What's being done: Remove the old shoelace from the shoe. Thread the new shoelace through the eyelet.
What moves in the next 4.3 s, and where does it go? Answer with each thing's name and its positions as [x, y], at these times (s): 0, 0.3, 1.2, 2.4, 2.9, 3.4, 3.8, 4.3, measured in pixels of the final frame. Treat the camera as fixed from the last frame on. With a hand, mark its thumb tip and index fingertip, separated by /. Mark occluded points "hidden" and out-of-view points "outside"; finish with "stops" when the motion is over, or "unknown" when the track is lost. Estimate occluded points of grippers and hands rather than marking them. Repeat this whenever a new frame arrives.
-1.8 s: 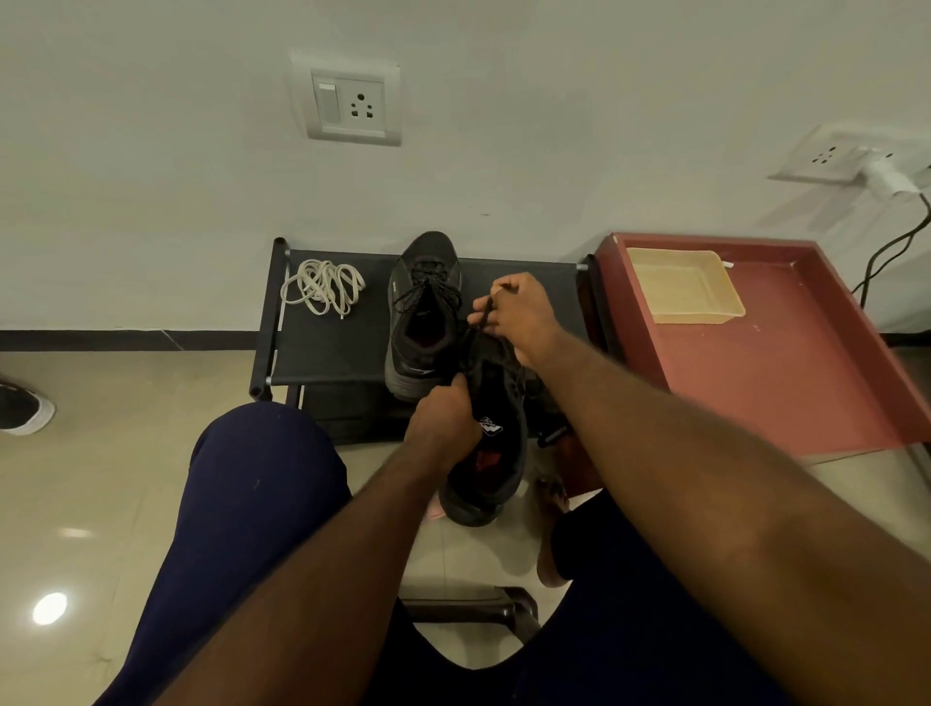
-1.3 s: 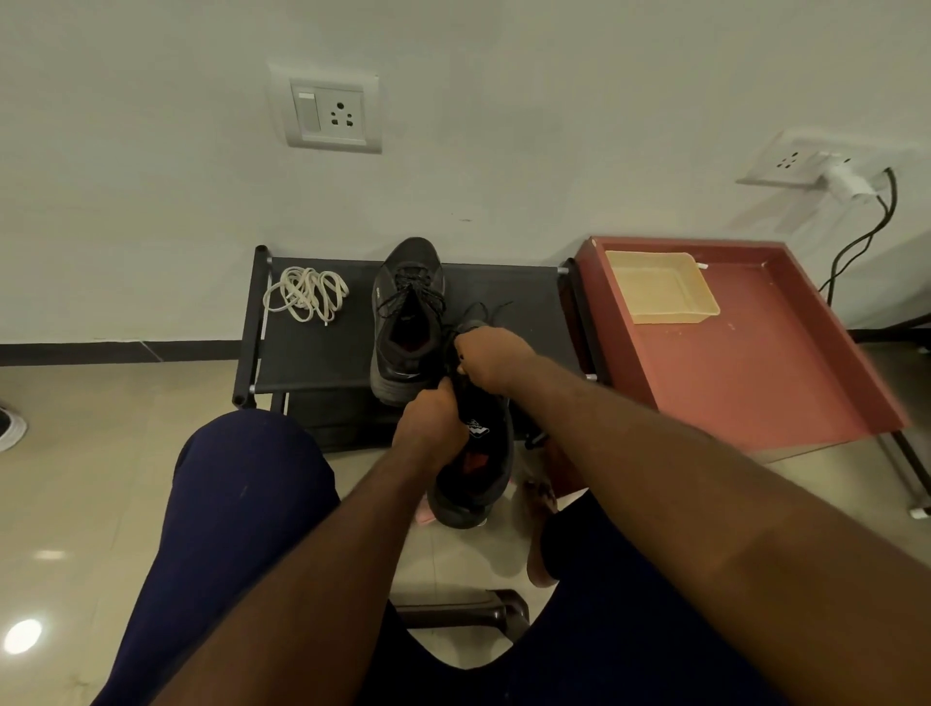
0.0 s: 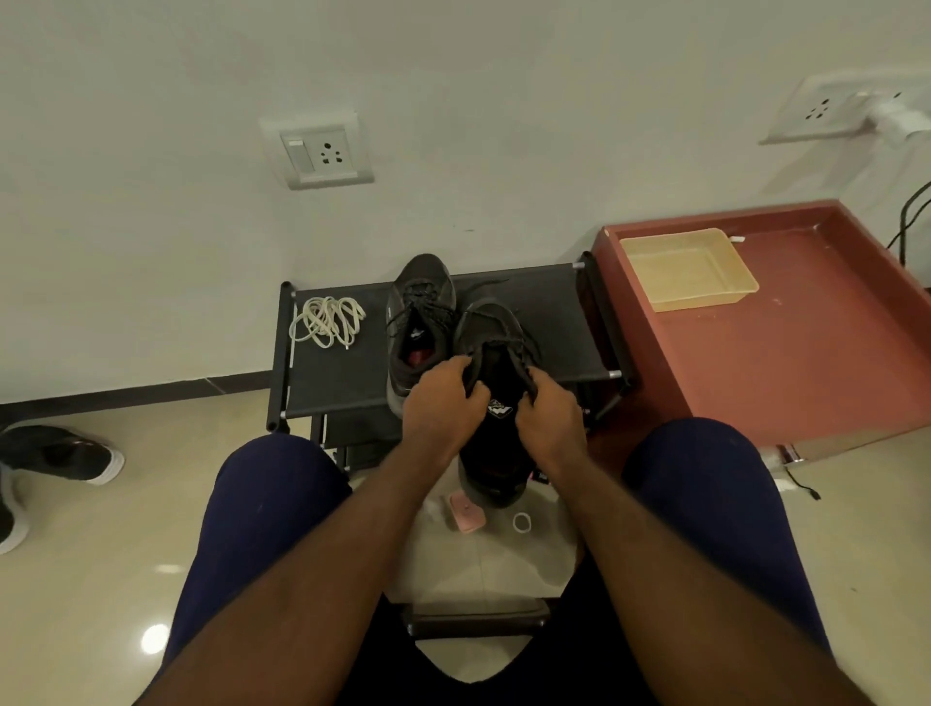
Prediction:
black sneaker: [496, 406] [501, 410] [486, 407] [482, 388] [500, 379] [501, 394] [491, 391] [491, 391]
black shoelace: [512, 335] [509, 330] [468, 340] [565, 297] [557, 395] [520, 379] [496, 355] [492, 354]
left hand: [479, 378]/[470, 355] [486, 345]/[493, 318] [456, 350]/[450, 342] [449, 378]/[452, 370] [464, 348]/[465, 341] [487, 382]/[491, 335] [430, 326]/[444, 321] [422, 318]/[439, 322]
right hand: [525, 394]/[519, 374] [524, 396]/[519, 385] [514, 394]/[511, 375] [595, 258]/[584, 236] [555, 379]/[570, 411] [531, 382]/[513, 390] [540, 375]/[533, 403] [546, 386]/[534, 413]

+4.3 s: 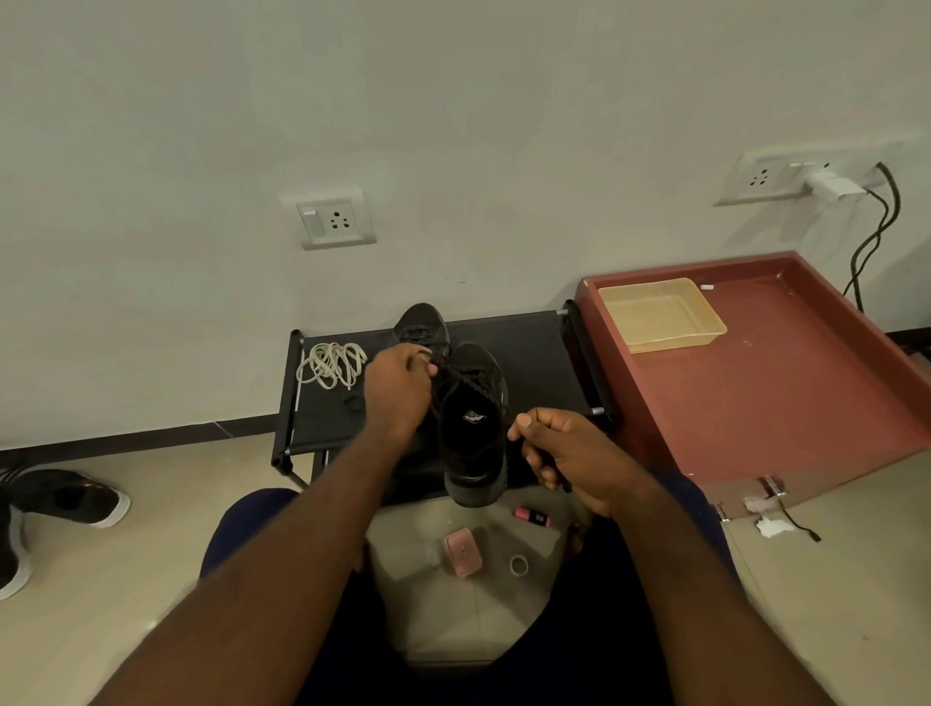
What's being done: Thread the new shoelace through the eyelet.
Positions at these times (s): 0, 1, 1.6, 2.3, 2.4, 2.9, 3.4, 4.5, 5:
black sneaker: [474, 422] [479, 429] [481, 440] [480, 458] [481, 459] [491, 414] [492, 411] [478, 417] [488, 397]
black shoelace: [474, 387] [533, 320] [527, 358] [512, 329] [501, 315] [508, 330] [527, 319] [562, 391] [565, 376]
left hand: [414, 357]/[429, 361] [514, 379]/[506, 382] [508, 396]/[499, 366] [502, 409]/[486, 368] [503, 410]/[488, 368] [507, 412]/[500, 366] [507, 409]/[496, 366] [470, 370]/[472, 353] [553, 367]/[572, 386]
right hand: [521, 415]/[511, 440] [557, 279]/[535, 285] [534, 316]/[525, 327] [513, 300]/[499, 308] [487, 313]/[495, 334] [491, 321]/[500, 351] [530, 292]/[512, 297] [548, 361]/[543, 385] [560, 348]/[568, 377]

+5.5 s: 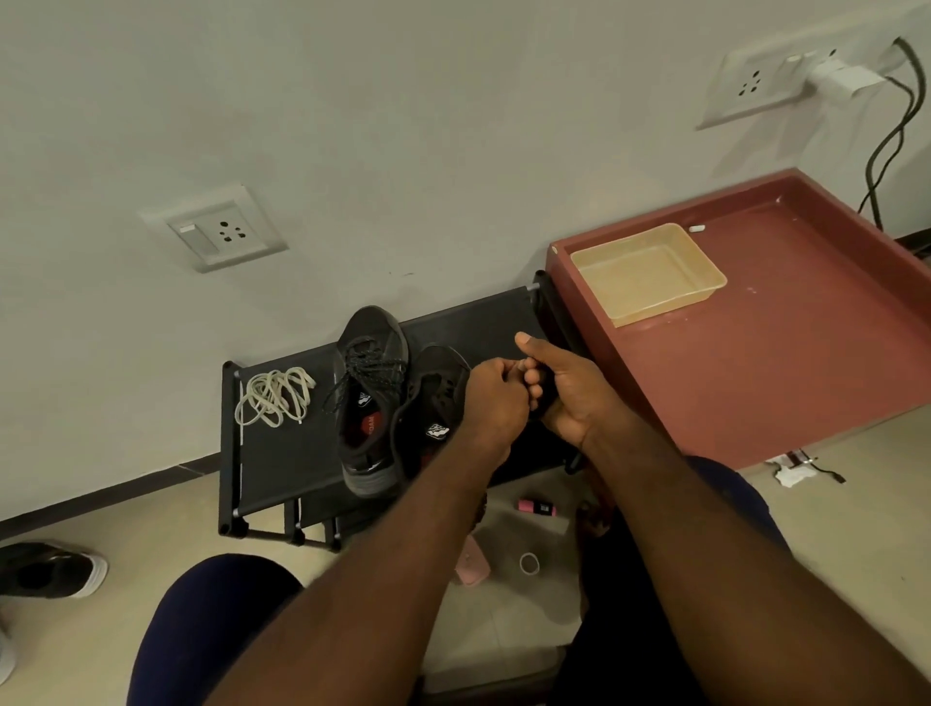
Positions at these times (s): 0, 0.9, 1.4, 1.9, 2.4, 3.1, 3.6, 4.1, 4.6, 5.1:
black sneaker: [435, 429] [435, 429] [435, 429] [435, 429] [433, 440] [437, 374] [446, 373] stops
black sneaker: [372, 399] [372, 399] [372, 399] [372, 399] [367, 387] [373, 395] [383, 449] [380, 456] [382, 454] [391, 467]
black shoelace: [544, 389] [522, 347] [515, 331] [508, 336] stops
black shoelace: [368, 361] [368, 361] [368, 361] [368, 361] [368, 361] [368, 361] [368, 361] [368, 361] [368, 361] [392, 413]
left hand: [516, 371]/[536, 377] [509, 325]/[518, 337] [504, 321]/[502, 334] [471, 334]/[466, 349] [379, 429]/[377, 404] [373, 465]/[376, 437] [375, 535]/[388, 505] [374, 532]/[377, 522] [358, 520]/[358, 503] [359, 446]/[360, 419]
right hand: [517, 339]/[526, 368] [538, 312]/[527, 326] [526, 322]/[528, 307] [514, 334]/[512, 318] [456, 452]/[464, 425] [460, 378]/[470, 363] [385, 487]/[400, 497] [373, 550]/[376, 512] [384, 545]/[385, 526] [394, 540]/[389, 509]

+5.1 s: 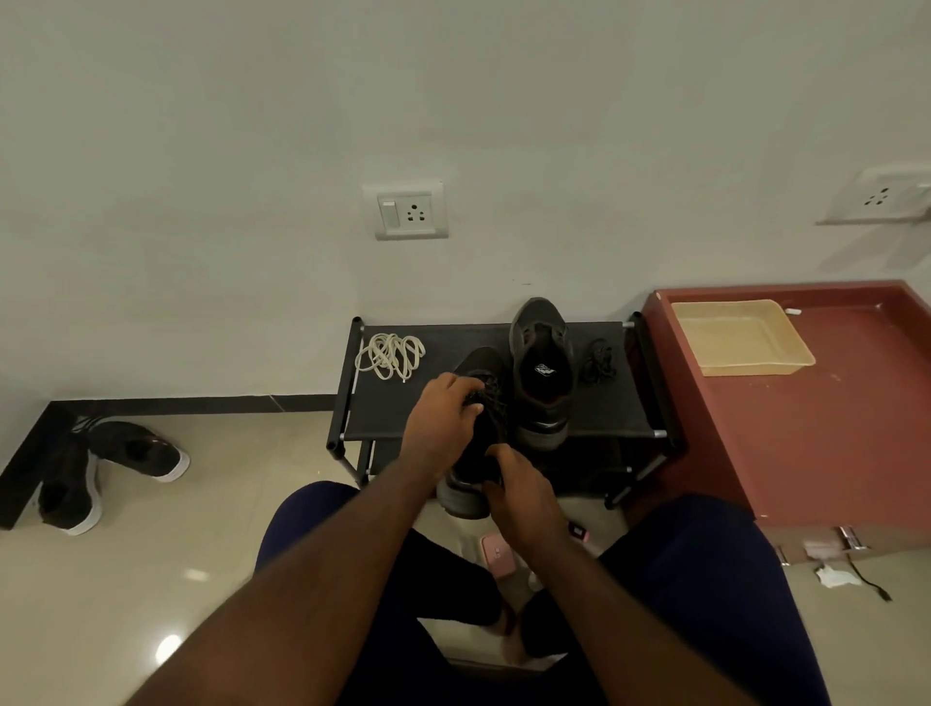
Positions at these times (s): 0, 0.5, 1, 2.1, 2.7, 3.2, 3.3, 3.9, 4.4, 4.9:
black sneaker: [479, 435] [473, 438] [472, 431] [473, 432] [475, 435] [474, 431] [473, 430] [474, 436] [474, 454] [470, 451]
black shoelace: [486, 393] [489, 381] [455, 311] [479, 389] [481, 388] [466, 329] [463, 316] [478, 391] [480, 405] [438, 390]
left hand: [476, 402]/[479, 382] [476, 376]/[476, 377] [431, 229]/[452, 235] [474, 393]/[464, 401] [482, 400]/[466, 415] [473, 304]/[476, 314] [468, 284]/[471, 294] [469, 417]/[459, 416] [471, 425]/[469, 430] [405, 330]/[412, 341]
right hand: [484, 485]/[483, 461] [488, 484]/[484, 460] [485, 482]/[484, 460] [495, 469]/[493, 452] [497, 486]/[494, 472] [493, 477]/[491, 455] [490, 472]/[490, 451] [497, 486]/[490, 472] [493, 500]/[489, 485] [489, 500]/[486, 485]

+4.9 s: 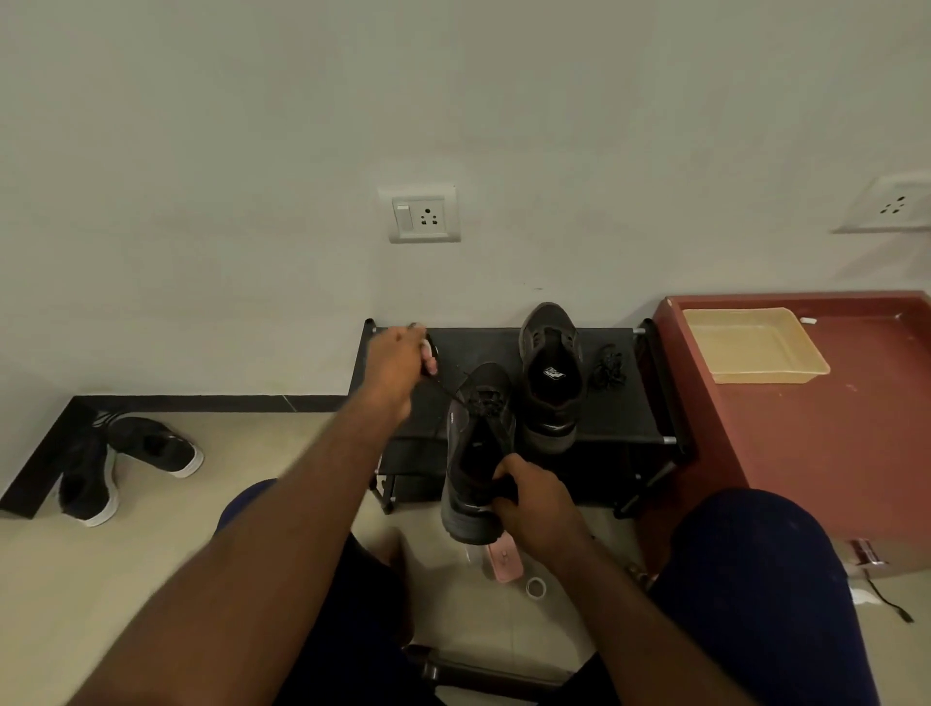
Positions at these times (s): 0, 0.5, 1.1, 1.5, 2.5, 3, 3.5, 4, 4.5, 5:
black shoelace: [448, 390] [468, 402] [483, 415] [449, 399] [474, 410] [469, 418] [476, 422] stops
left hand: [417, 329]/[424, 340] [451, 398]/[450, 380] [477, 432]/[466, 440] [445, 369]/[454, 380] [456, 448]/[452, 459] [458, 462]/[454, 472] [459, 466]/[454, 477] [461, 461]/[457, 476] [470, 459]/[462, 471] [461, 445]/[454, 476]
right hand: [496, 499]/[493, 484] [500, 504]/[494, 483] [505, 509]/[499, 489] [493, 499]/[490, 482] [487, 459]/[494, 457] [553, 351]/[550, 380] [496, 413]/[493, 398] [525, 441]/[535, 415] [495, 469]/[505, 456] [509, 448]/[516, 450]

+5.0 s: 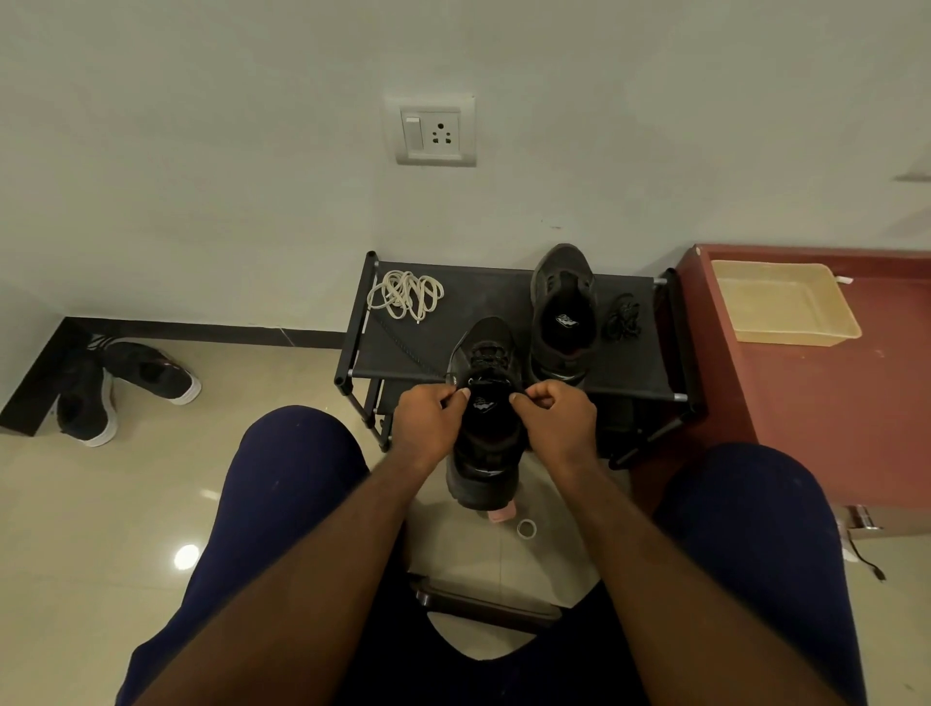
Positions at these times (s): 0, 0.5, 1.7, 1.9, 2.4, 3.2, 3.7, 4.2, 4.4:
left hand: [465, 390]/[456, 420] [497, 390]/[487, 376] [497, 374]/[486, 379] [475, 373]/[470, 379] [475, 364]/[480, 369] [496, 392]/[491, 393] [503, 385]/[491, 373] [499, 375]/[490, 375] [490, 378]/[488, 385]

